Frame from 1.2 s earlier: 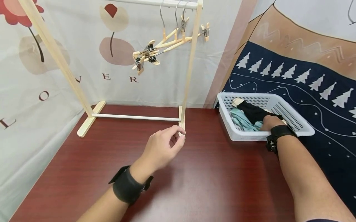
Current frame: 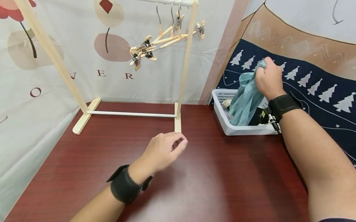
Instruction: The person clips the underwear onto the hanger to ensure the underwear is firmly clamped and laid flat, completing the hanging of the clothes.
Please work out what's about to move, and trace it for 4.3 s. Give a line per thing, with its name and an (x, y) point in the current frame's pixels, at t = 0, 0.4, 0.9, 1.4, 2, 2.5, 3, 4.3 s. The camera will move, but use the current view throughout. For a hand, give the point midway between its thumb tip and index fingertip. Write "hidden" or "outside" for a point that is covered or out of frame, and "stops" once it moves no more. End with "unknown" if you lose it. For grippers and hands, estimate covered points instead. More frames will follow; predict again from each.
teal boxer briefs: (245, 99) (239, 85) (216, 99) (208, 115) (186, 149) (184, 159) (178, 142) (205, 112)
left hand: (187, 145) (185, 142) (183, 131) (181, 129) (175, 129) (174, 127) (163, 132) (164, 93)
right hand: (267, 67) (264, 48) (240, 55) (225, 75) (192, 121) (174, 146) (189, 135) (236, 88)

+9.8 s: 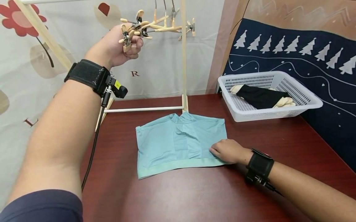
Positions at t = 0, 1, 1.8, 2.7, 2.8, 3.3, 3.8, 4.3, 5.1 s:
wooden clip hanger: (155, 23) (134, 16) (135, 110) (191, 163) (191, 168) (193, 174) (193, 174) (192, 174) (190, 173)
left hand: (140, 30) (134, 28) (130, 127) (171, 175) (170, 181) (198, 162) (235, 153) (233, 153) (228, 145)
right hand: (216, 154) (216, 155) (217, 154) (227, 154) (229, 160) (233, 170) stops

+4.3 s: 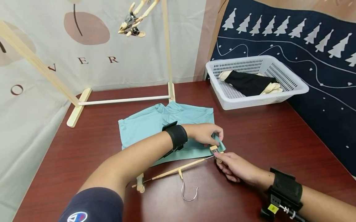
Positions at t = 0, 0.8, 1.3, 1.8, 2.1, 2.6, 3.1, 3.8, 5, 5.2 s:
teal boxer briefs: (166, 120) (166, 120) (166, 120) (166, 120) (166, 120) (166, 120) (166, 120) (163, 131) (163, 127) (162, 127)
wooden clip hanger: (179, 169) (177, 169) (177, 168) (178, 166) (180, 165) (178, 166) (187, 165) (187, 166) (184, 159) (184, 159)
left hand: (221, 145) (216, 137) (218, 140) (218, 140) (205, 130) (146, 147) (129, 173) (128, 167) (133, 161) (134, 162)
right hand: (221, 163) (219, 164) (218, 161) (216, 160) (219, 161) (184, 161) (153, 174) (148, 174) (144, 162) (144, 163)

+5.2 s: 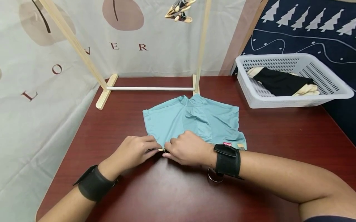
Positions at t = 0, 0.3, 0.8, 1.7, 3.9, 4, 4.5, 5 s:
teal boxer briefs: (191, 121) (192, 121) (193, 127) (193, 127) hidden (88, 55) stops
wooden clip hanger: (209, 154) (208, 156) (205, 159) (209, 157) hidden outside stops
left hand: (160, 152) (159, 153) (160, 160) (176, 159) unknown
right hand: (170, 153) (171, 157) (194, 91) (201, 41) (203, 43) (203, 43) (202, 43) (226, 46)

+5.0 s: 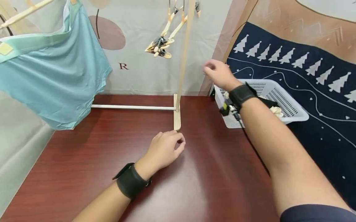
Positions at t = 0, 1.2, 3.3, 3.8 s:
black boxer briefs with cream waistband: (267, 104) (237, 105) (255, 74) hidden
left hand: (183, 146) (184, 151) stops
right hand: (204, 70) (237, 95) (279, 44) unknown

